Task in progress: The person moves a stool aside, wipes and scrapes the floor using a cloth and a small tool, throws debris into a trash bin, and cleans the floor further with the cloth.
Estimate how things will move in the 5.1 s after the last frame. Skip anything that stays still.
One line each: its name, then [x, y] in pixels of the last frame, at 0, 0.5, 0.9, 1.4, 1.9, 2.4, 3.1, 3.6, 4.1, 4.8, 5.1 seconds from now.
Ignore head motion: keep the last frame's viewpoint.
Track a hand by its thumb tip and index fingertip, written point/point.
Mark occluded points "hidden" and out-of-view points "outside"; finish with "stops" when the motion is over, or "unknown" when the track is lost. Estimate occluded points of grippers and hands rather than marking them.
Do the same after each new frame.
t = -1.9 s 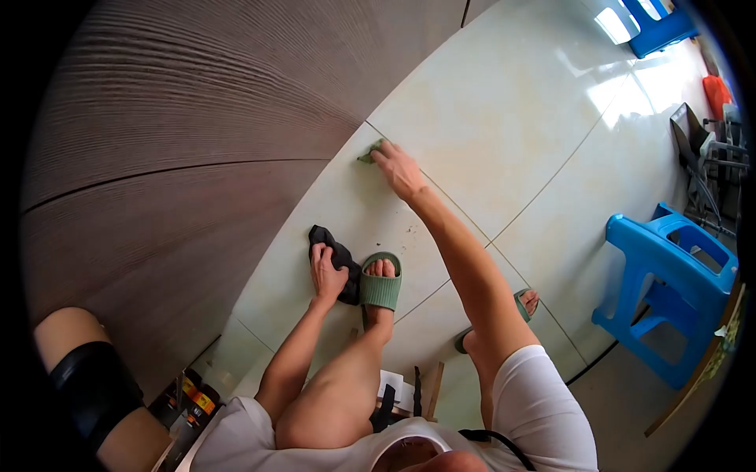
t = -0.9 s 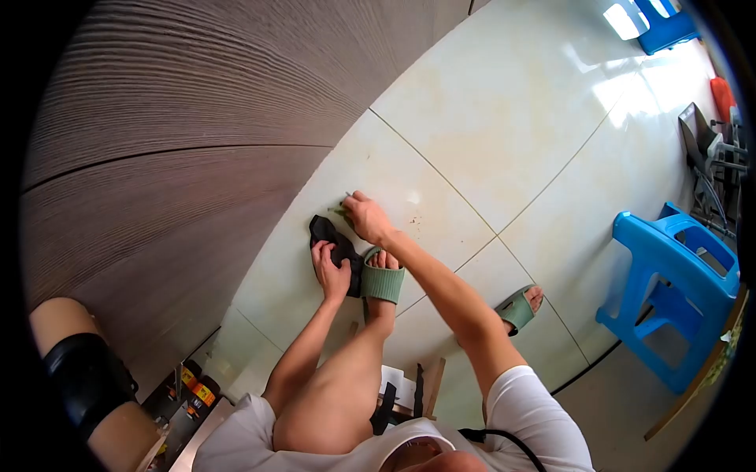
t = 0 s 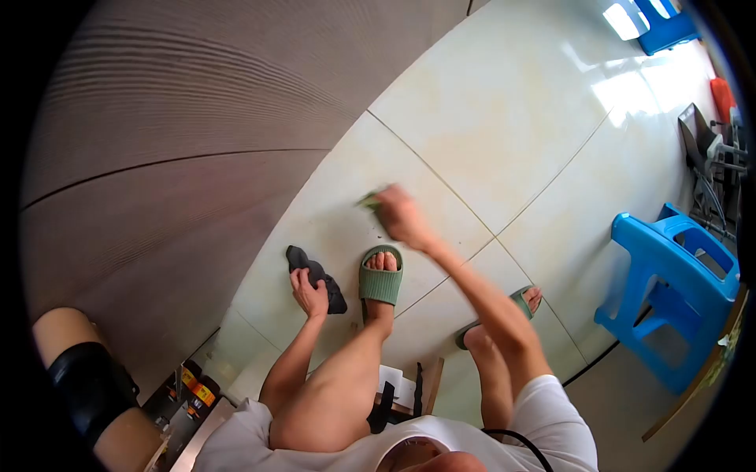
green cloth: [374, 204] [426, 235] [488, 265] [377, 221] [358, 228] [412, 241] [465, 303] [413, 227] [383, 210] [346, 228] [343, 222]
left hand: [321, 281]/[309, 268] [345, 273]/[340, 256] [334, 280]/[328, 263] [335, 273]/[327, 256] [331, 265]/[324, 248] [338, 269]/[334, 252] [338, 271]/[334, 254] [340, 275]/[336, 258] [339, 275]/[335, 258] [348, 248]/[349, 225] [342, 239]/[348, 222]
right hand: [383, 211]/[374, 202] [441, 233]/[437, 223] [491, 263]/[492, 253] [388, 227]/[381, 216] [367, 229]/[361, 215] [414, 248]/[415, 234] [465, 301]/[469, 293] [421, 235]/[420, 221] [394, 222]/[389, 211] [395, 246]/[390, 230] [392, 259]/[386, 247]

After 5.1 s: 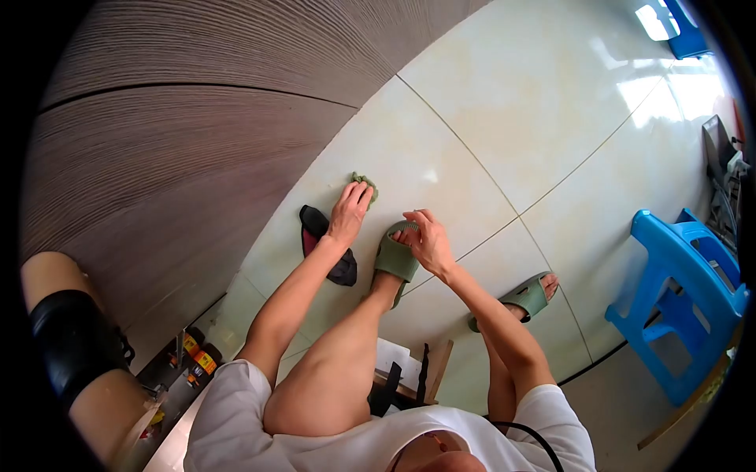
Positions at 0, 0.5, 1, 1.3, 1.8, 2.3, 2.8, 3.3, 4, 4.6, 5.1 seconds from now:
green cloth: [364, 188] [320, 194] [356, 197] [369, 202] [345, 219] [358, 218] [374, 235] [380, 267] hidden hidden hidden
small metal scraper tool: [416, 214] [430, 213] [423, 219] [428, 216] [527, 227] [529, 248] [594, 260] [664, 404] hidden hidden hidden
left hand: [361, 205]/[370, 187] [322, 192]/[316, 182] [354, 200]/[351, 183] [366, 210]/[371, 196] [349, 216]/[345, 206] [355, 218]/[358, 205] [371, 239]/[378, 225] [360, 271]/[381, 239] unknown
right hand: [413, 229]/[408, 216] [427, 229]/[422, 218] [422, 230]/[418, 221] [427, 230]/[423, 221] [523, 250]/[515, 237] [526, 265]/[520, 253] [586, 271]/[583, 261] [649, 401]/[655, 400] unknown

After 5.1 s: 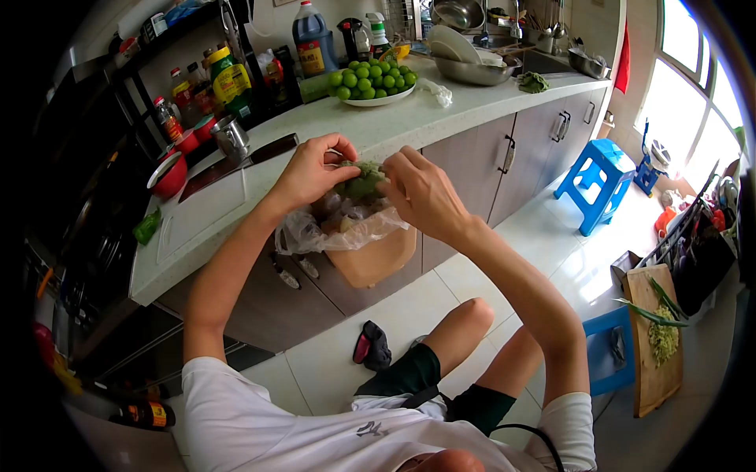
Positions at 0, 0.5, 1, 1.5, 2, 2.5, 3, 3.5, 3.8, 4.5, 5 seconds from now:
green cloth: [364, 181] [351, 187] [358, 192] [350, 181] [337, 185] [350, 162] [346, 161] [354, 170] [345, 185] [329, 122] [352, 177]
small metal scraper tool: hidden hidden hidden hidden hidden [406, 106] [371, 99] [365, 134] hidden hidden hidden
left hand: [354, 173]/[358, 153] [348, 159]/[353, 155] [332, 189]/[340, 178] [319, 161]/[318, 158] [339, 176]/[335, 148] [302, 159]/[299, 151] [313, 160]/[313, 150] [317, 156]/[319, 145] [312, 159]/[312, 148] [293, 128]/[294, 119] [309, 138]/[315, 124]
right hand: [393, 185]/[388, 174] [370, 185]/[371, 175] [381, 171]/[380, 169] [383, 150]/[378, 142] [356, 170]/[361, 167] [392, 112]/[398, 117] [358, 133]/[364, 125] [356, 136]/[362, 128] [366, 149]/[371, 143] [361, 118]/[365, 110] [372, 145]/[371, 138]

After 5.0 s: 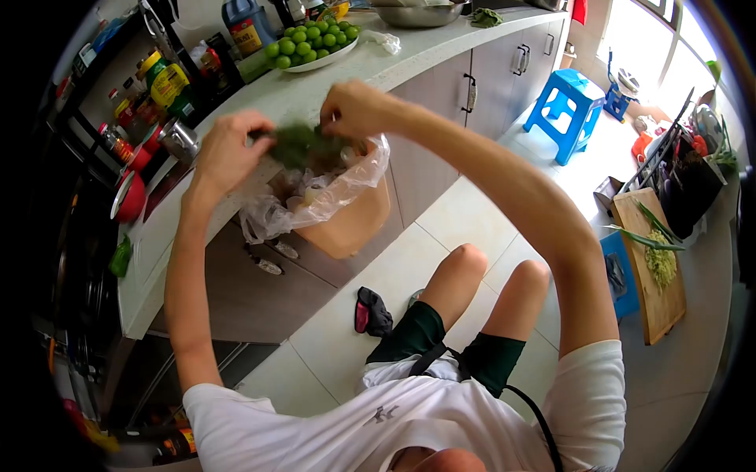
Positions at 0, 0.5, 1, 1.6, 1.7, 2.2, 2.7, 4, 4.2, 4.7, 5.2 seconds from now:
green cloth: [304, 145] [452, 132] [514, 221] [488, 265] [492, 263] [488, 277] [478, 274] [483, 279] [479, 286] [475, 283] [472, 286]
small metal scraper tool: hidden [492, 71] hidden hidden hidden hidden [489, 263] [488, 280] [483, 289] stops
left hand: [249, 116]/[253, 100] [448, 115]/[443, 101] [492, 216]/[493, 214] [475, 261]/[474, 262] [474, 264]/[473, 265] [474, 296]/[474, 299] [470, 295]/[468, 297] [477, 279]/[484, 271] [473, 287]/[480, 279] [465, 274]/[470, 263] [448, 263]/[456, 232]
right hand: [319, 106]/[317, 100] [471, 78]/[468, 84] [533, 236]/[533, 240] [505, 275]/[505, 281] [505, 275]/[505, 280] [498, 272]/[498, 276] [486, 263]/[487, 262] [488, 275]/[484, 278] [483, 282]/[480, 285] stops

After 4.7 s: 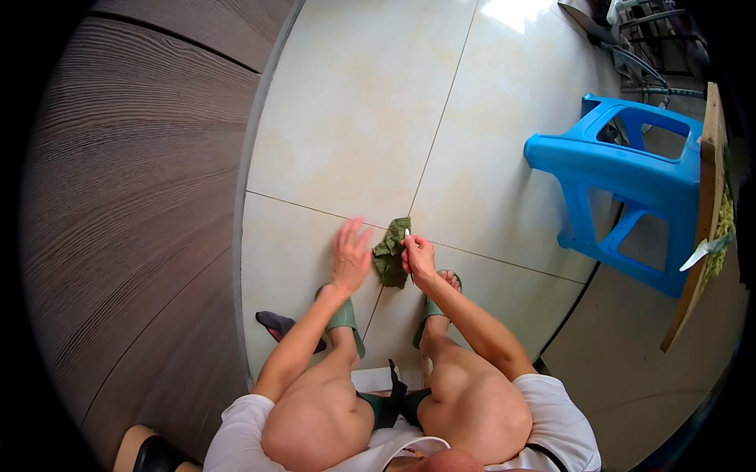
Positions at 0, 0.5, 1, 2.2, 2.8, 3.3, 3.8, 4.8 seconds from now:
green cloth: [392, 253] [391, 256] [402, 222] [415, 185] [408, 202] [398, 256] [471, 112] [487, 136]
small metal scraper tool: [409, 244] [408, 251] hidden hidden hidden [402, 240] [492, 96] [513, 134]
left hand: [368, 251]/[369, 229] [334, 240]/[316, 177] [332, 248]/[317, 178] [332, 248]/[316, 178] unknown
right hand: [406, 234]/[402, 244] [404, 229]/[399, 243] [418, 192]/[411, 204] [432, 148]/[425, 162] [422, 188]/[416, 205] [407, 251]/[412, 244] [488, 110]/[489, 104] [499, 148]/[506, 137]

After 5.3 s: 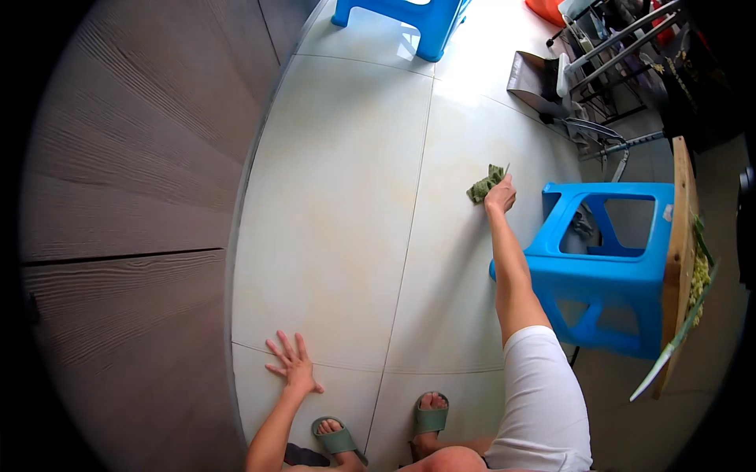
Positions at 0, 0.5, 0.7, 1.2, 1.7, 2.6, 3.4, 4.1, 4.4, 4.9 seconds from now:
green cloth: [486, 184] [367, 180] [290, 253] [363, 398] [304, 328] [270, 341] [286, 300] [309, 360] stops
small metal scraper tool: [507, 171] [368, 159] [279, 245] [293, 287] [308, 327] [273, 342] [288, 288] [299, 291] stops
left hand: [325, 391]/[292, 335] [324, 389]/[295, 336] [322, 388]/[295, 334] [319, 413]/[301, 398] [305, 418]/[260, 390] stops
right hand: [502, 182]/[503, 180] [382, 173]/[372, 159] [302, 247]/[290, 233] [379, 386]/[366, 382] [328, 332]/[322, 328] [290, 334]/[282, 329] [306, 291]/[297, 277] [311, 299]/[301, 278] [313, 300]/[298, 285] [316, 300]/[300, 286]

